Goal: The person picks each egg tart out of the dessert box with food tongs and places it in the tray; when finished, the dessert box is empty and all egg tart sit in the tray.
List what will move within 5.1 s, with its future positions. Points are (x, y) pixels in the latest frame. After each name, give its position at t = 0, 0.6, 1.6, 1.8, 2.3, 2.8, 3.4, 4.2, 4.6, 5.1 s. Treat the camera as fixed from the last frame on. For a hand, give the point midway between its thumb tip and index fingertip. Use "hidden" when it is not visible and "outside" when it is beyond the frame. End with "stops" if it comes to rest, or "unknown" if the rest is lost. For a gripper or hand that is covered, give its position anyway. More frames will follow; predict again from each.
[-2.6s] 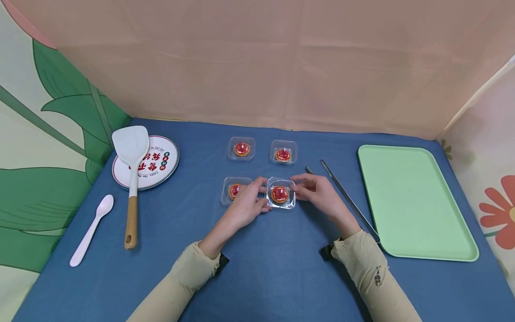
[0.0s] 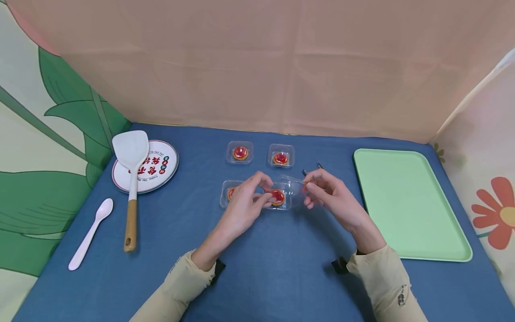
clear plastic dessert box lid: (288, 191) (300, 200) (309, 214) (310, 216) (309, 219) stops
left hand: (271, 194) (282, 204) (293, 211) (295, 214) (295, 217) (270, 204) (221, 179) (216, 186) (218, 191) (218, 192)
right hand: (301, 185) (312, 195) (318, 209) (320, 212) (318, 213) (320, 201) (289, 184) (248, 184) (244, 183) (239, 183)

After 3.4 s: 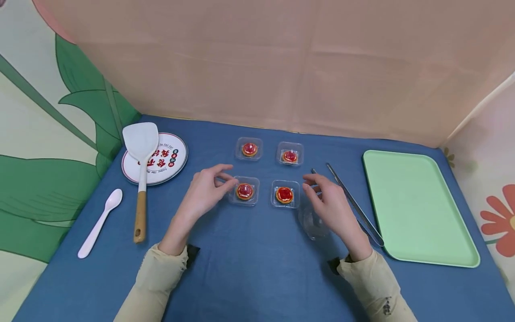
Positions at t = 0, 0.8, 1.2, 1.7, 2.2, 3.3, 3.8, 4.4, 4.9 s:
left hand: (232, 175) (225, 182) (227, 187) (227, 188) (226, 189) (227, 187) stops
right hand: (299, 183) (258, 181) (253, 179) stops

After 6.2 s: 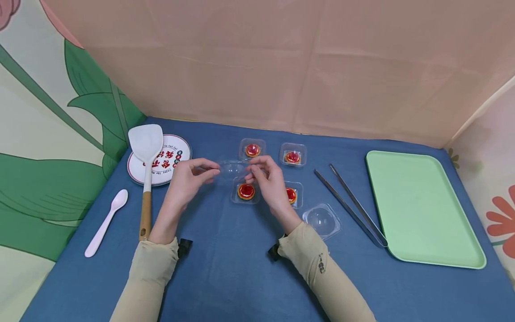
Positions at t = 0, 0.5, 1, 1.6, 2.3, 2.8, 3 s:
clear plastic dessert box lid: (233, 169) (232, 170) (222, 172) (211, 179) (212, 183) stops
left hand: (215, 169) (213, 167) (203, 169) (194, 177) (197, 182) (197, 180) (194, 173)
right hand: (246, 165) (244, 167) (233, 172) (218, 180) (219, 183) (221, 182) (223, 179)

